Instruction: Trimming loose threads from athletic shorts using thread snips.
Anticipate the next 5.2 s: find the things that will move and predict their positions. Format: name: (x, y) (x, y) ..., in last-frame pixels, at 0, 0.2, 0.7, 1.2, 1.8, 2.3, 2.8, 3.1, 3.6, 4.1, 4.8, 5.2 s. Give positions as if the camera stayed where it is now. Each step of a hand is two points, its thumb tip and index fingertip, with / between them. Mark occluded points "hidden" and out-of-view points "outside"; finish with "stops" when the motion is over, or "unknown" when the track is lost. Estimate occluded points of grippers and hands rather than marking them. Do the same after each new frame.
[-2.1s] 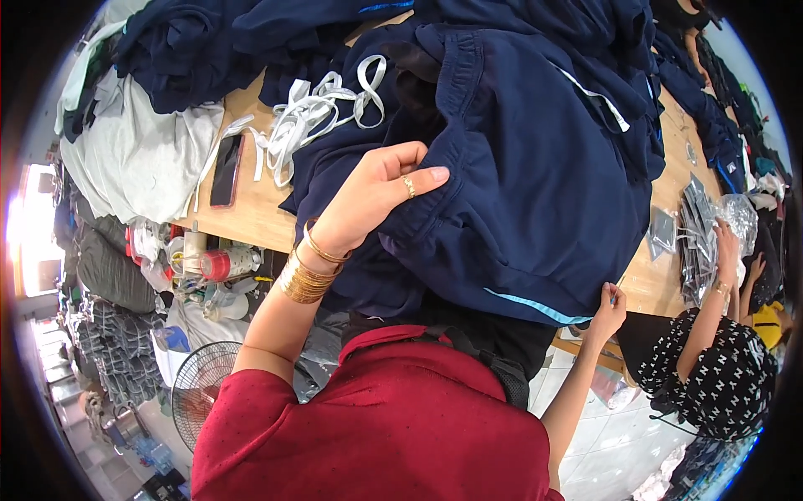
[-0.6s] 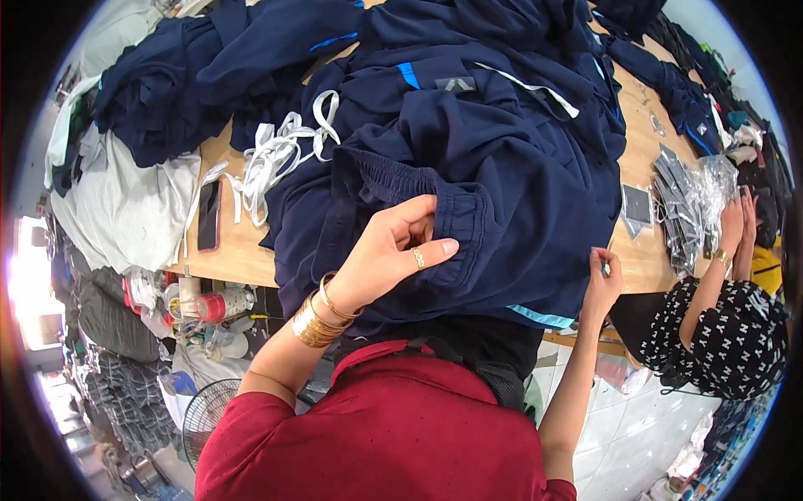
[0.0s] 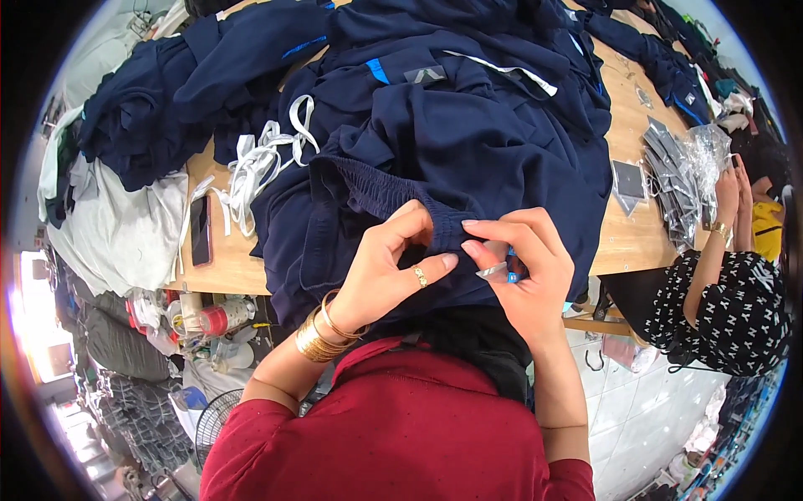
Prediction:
blue-handled thread snips: (501, 266) (496, 265) (520, 295) (513, 285) (534, 263) (528, 264) (527, 272) (547, 247) (546, 245) (549, 294) (523, 240) (533, 258)
left hand: (454, 255)/(431, 251) (451, 237)/(434, 252) (449, 231)/(456, 239) (456, 227)/(470, 224) (462, 233)/(470, 217) (459, 238)/(466, 219) (464, 246)/(471, 223) (466, 252)/(473, 229) (465, 250)/(479, 222) (471, 248)/(477, 221) (463, 245)/(470, 215) (463, 244)/(471, 221)
right hand: (489, 253)/(479, 224) (479, 248)/(481, 236) (496, 269)/(484, 246) (485, 268)/(488, 269) (514, 270)/(541, 248) (507, 268)/(535, 247) (492, 268)/(519, 245) (497, 244)/(503, 233) (510, 245)/(530, 223) (495, 269)/(523, 238) (482, 225)/(501, 242) (501, 258)/(528, 241)

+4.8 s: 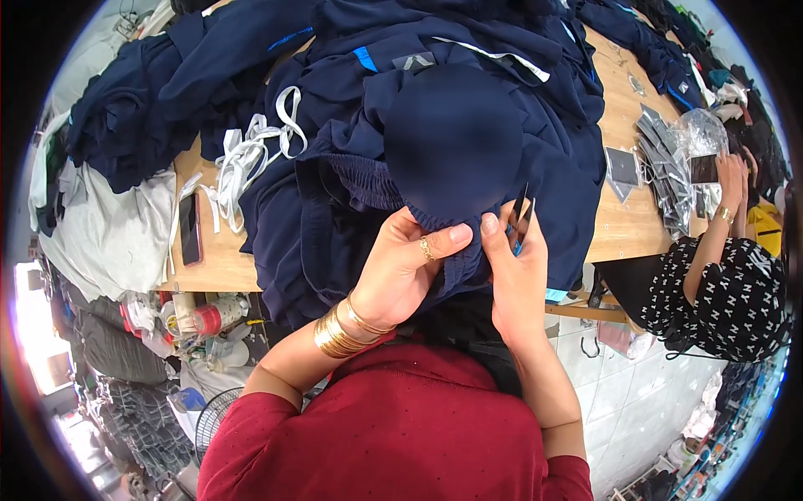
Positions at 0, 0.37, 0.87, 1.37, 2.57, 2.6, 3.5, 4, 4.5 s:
blue-handled thread snips: (519, 228) (530, 246) (514, 249) hidden (525, 255) stops
left hand: (458, 234)/(465, 202) (457, 233)/(465, 209) (458, 231)/(462, 222) (455, 231)/(458, 225) (449, 224)/(450, 201) (450, 224)/(450, 201) unknown
right hand: (477, 213)/(496, 230) (497, 246)/(524, 229) (486, 253)/(511, 237) unknown

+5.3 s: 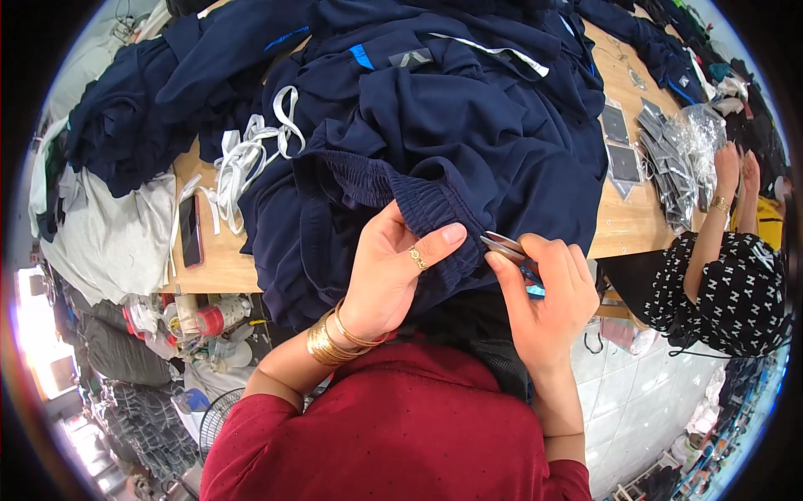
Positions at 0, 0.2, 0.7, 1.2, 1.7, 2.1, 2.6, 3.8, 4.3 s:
blue-handled thread snips: (517, 257) (517, 256) (518, 254) (531, 248) (515, 259) (508, 257) (509, 254) (560, 252) (515, 261)
left hand: (459, 226)/(453, 206) (460, 227)/(452, 205) (460, 226)/(453, 206) (458, 223)/(454, 204) (457, 223)/(452, 198) (459, 223)/(452, 199) (460, 221)/(453, 198) (448, 220)/(457, 206) (456, 255)/(461, 205)
right hand: (494, 255)/(520, 244) (495, 255)/(520, 243) (495, 251)/(518, 242) (500, 252)/(527, 237) (490, 259)/(515, 243) (488, 259)/(512, 244) (487, 256)/(511, 242) (514, 245)/(521, 240) (492, 265)/(521, 237)

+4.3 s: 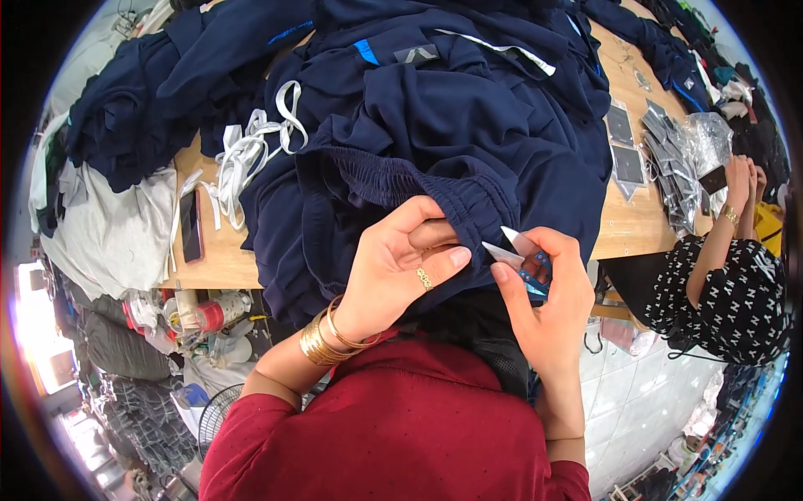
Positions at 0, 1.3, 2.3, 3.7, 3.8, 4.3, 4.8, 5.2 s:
blue-handled thread snips: (521, 263) (515, 268) (517, 266) (518, 266) (519, 266) (520, 268) (522, 270) (504, 273)
left hand: (462, 256)/(467, 205) (467, 267)/(469, 216) (471, 263)/(473, 216) (472, 263)/(476, 213) (472, 263)/(476, 214) (475, 264)/(477, 214) (477, 259)/(479, 222) (477, 251)/(478, 224)
right hand: (497, 266)/(527, 240) (499, 272)/(522, 245) (503, 270)/(524, 244) (498, 270)/(521, 248) (498, 270)/(521, 248) (492, 269)/(516, 253) (493, 268)/(516, 254) (487, 265)/(510, 265)

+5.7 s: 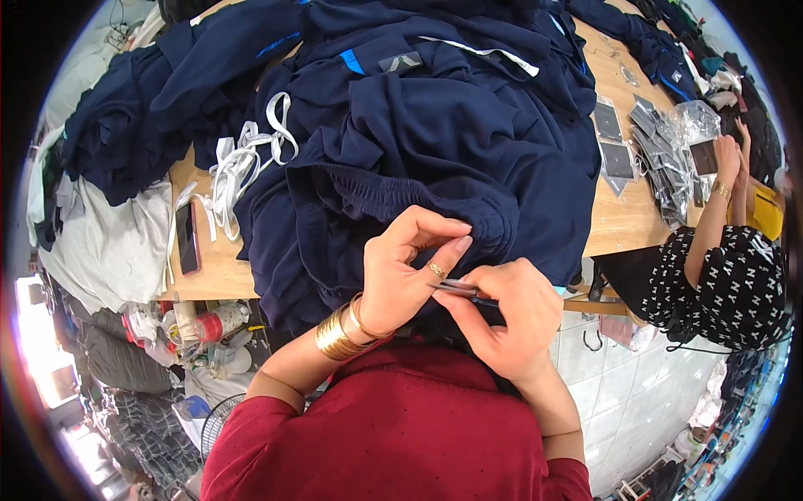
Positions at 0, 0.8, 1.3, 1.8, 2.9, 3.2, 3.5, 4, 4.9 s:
blue-handled thread snips: (465, 291) (521, 275) (552, 286) (581, 256) (526, 312) (511, 272) (507, 269) (517, 269) (574, 266)
left hand: (461, 243)/(457, 226) (465, 255)/(472, 215) (455, 245)/(457, 198) (454, 250)/(465, 210) (454, 257)/(456, 219) (454, 262)/(452, 221) (454, 263)/(450, 218) (456, 262)/(450, 216) (451, 251)/(457, 214)
right hand: (451, 289)/(473, 279) (484, 249)/(492, 243) (498, 273)/(506, 249) (549, 224)/(553, 221) (472, 312)/(487, 278) (482, 281)/(513, 240) (484, 278)/(506, 245) (491, 277)/(518, 236) (518, 247)/(519, 243)

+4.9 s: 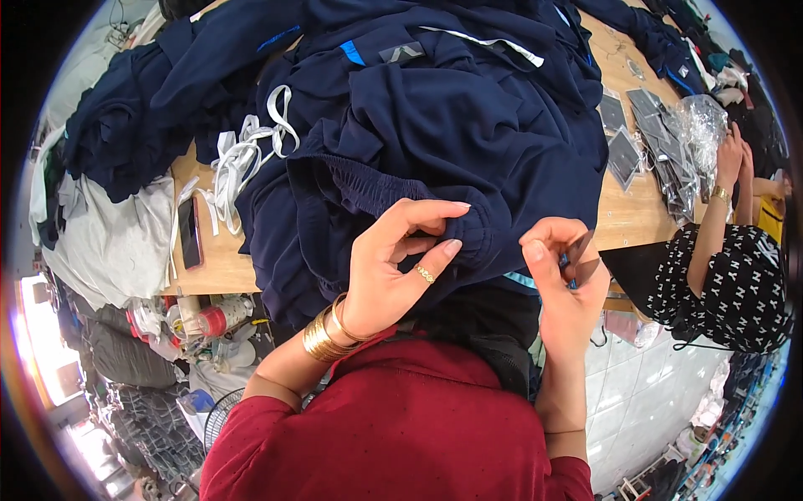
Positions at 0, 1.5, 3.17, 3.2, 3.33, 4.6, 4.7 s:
navy athletic shorts: (430, 179) (429, 182) (441, 181) (441, 181) (444, 189) stops
blue-handled thread snips: (577, 262) (473, 261) (529, 241) (530, 241) (547, 245) (555, 236) (573, 275)
left hand: (450, 245)/(456, 207) (432, 229)/(432, 230) (445, 243)/(470, 202) (444, 242)/(474, 204) (440, 239)/(463, 226) (471, 246)/(476, 253) (471, 244)/(475, 251)
right hand: (519, 241)/(520, 237) (456, 268)/(474, 257) (502, 240)/(506, 231) (501, 244)/(504, 235) (514, 246)/(510, 241) (525, 242)/(553, 201) (524, 263)/(550, 224)

